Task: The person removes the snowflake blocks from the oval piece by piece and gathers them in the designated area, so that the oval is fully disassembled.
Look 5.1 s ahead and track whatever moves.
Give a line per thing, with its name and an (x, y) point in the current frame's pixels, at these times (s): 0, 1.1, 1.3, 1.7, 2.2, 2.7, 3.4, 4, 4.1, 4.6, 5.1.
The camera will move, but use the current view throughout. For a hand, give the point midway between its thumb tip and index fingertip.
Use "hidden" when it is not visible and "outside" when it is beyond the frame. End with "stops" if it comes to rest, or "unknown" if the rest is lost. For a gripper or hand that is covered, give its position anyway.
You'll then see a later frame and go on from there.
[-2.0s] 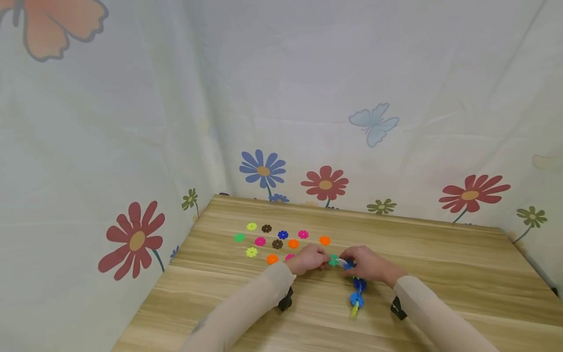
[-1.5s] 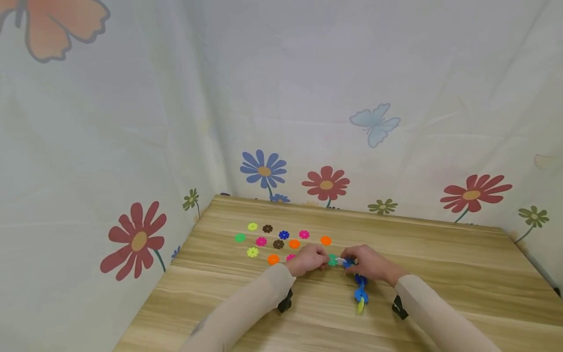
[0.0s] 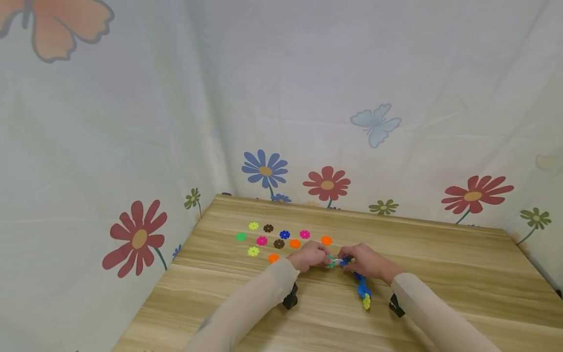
green snowflake block: (332, 263) (319, 246) (320, 249) stops
left hand: (325, 258) (313, 246) (314, 248) (315, 251) (314, 248) (317, 254) (324, 264) (329, 263) stops

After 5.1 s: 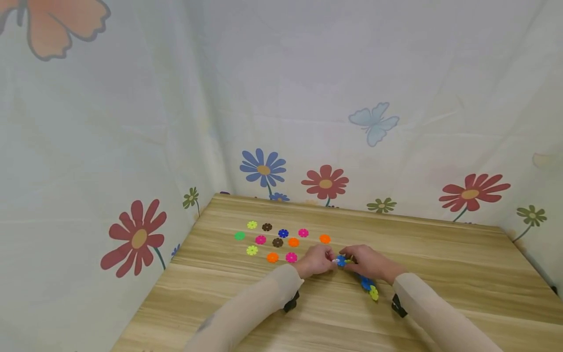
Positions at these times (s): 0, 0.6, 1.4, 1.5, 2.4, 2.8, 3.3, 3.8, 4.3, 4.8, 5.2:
white snowflake block: (335, 261) (335, 259) (330, 254) (327, 251) (314, 256) (317, 263) stops
left hand: (328, 262) (329, 259) (325, 251) (322, 249) (309, 253) (312, 262) (311, 264) (312, 259) (322, 259) stops

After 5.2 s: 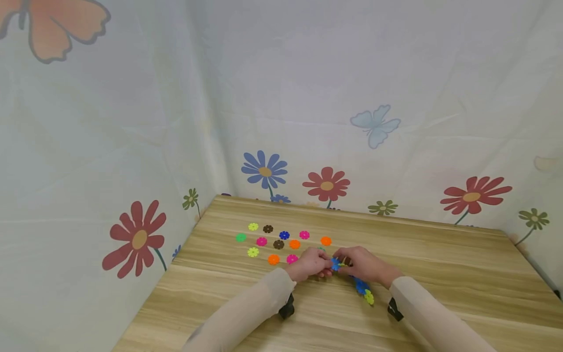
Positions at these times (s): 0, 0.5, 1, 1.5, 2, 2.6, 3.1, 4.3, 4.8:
light blue snowflake block: (335, 264) (331, 264) (331, 266) (331, 266) (330, 266) (328, 264) (315, 260) (276, 271) (278, 274)
left hand: (327, 260) (323, 262) (323, 262) (326, 261) (325, 262) (323, 260) (311, 258) (271, 267) (274, 271)

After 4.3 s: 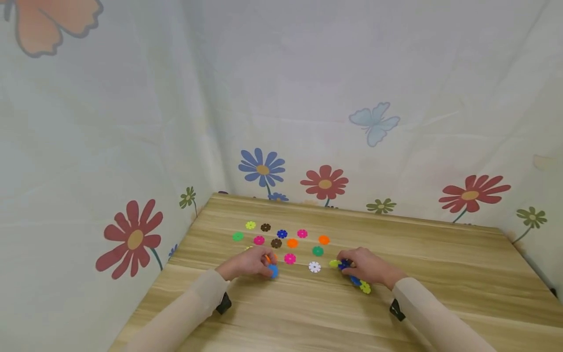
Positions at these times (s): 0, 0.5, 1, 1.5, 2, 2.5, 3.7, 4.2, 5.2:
yellow snowflake block: (333, 263) (334, 263) (334, 264) (334, 264) (332, 262) (329, 261) (327, 255) stops
dark blue snowflake block: (343, 265) (343, 264) (343, 265) (343, 265) (341, 262) (339, 260) (334, 254) stops
chain of blue and yellow snowflake blocks: (357, 282) (357, 282) (357, 283) (359, 281) (357, 279) (355, 278) (345, 257) stops
left hand: (269, 267) (272, 271) (275, 270) (283, 263) (308, 261) (318, 261) (317, 256) stops
right hand: (331, 265) (332, 265) (332, 265) (331, 265) (330, 260) (326, 256) stops

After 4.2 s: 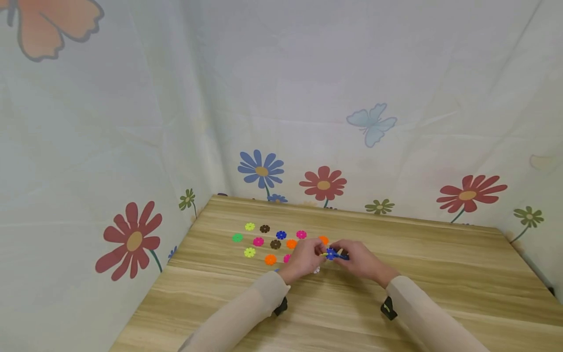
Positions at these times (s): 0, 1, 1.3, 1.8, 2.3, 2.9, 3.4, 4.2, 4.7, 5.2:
yellow snowflake block: (325, 254) (323, 255) (314, 250) (301, 256) (300, 274) stops
dark blue snowflake block: (332, 253) (333, 255) (335, 258) (337, 259) (336, 261) (337, 265) (335, 264) (333, 261) (330, 258) (329, 259)
left hand: (319, 254) (319, 255) (311, 249) (297, 254) (294, 270) (294, 277) (293, 275) (307, 265) (316, 259) (319, 258)
right hand: (324, 253) (326, 254) (328, 256) (330, 258) (330, 259) (330, 263) (330, 262) (325, 259) (323, 257) (321, 258)

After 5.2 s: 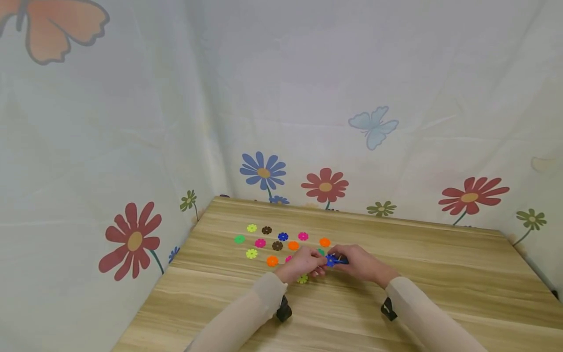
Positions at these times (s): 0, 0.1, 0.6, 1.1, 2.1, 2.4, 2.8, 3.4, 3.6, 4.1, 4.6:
dark blue snowflake block: (331, 260) (331, 260) (327, 255) (323, 254) (318, 256) (317, 253) (321, 254) (329, 257) (330, 258) (332, 255) (334, 253)
chain of blue and yellow snowflake blocks: (341, 261) (341, 261) (342, 256) (341, 256) (338, 258) (340, 258) (349, 258) (355, 258) (358, 259) (357, 260) (351, 262)
left hand: (321, 259) (321, 259) (319, 254) (316, 253) (313, 252) (314, 250) (316, 251) (324, 257) (325, 257) (326, 254) (328, 250)
right hand: (323, 259) (322, 259) (325, 257) (329, 257) (327, 260) (330, 259) (339, 260) (346, 259) (349, 260) (348, 261) (342, 263)

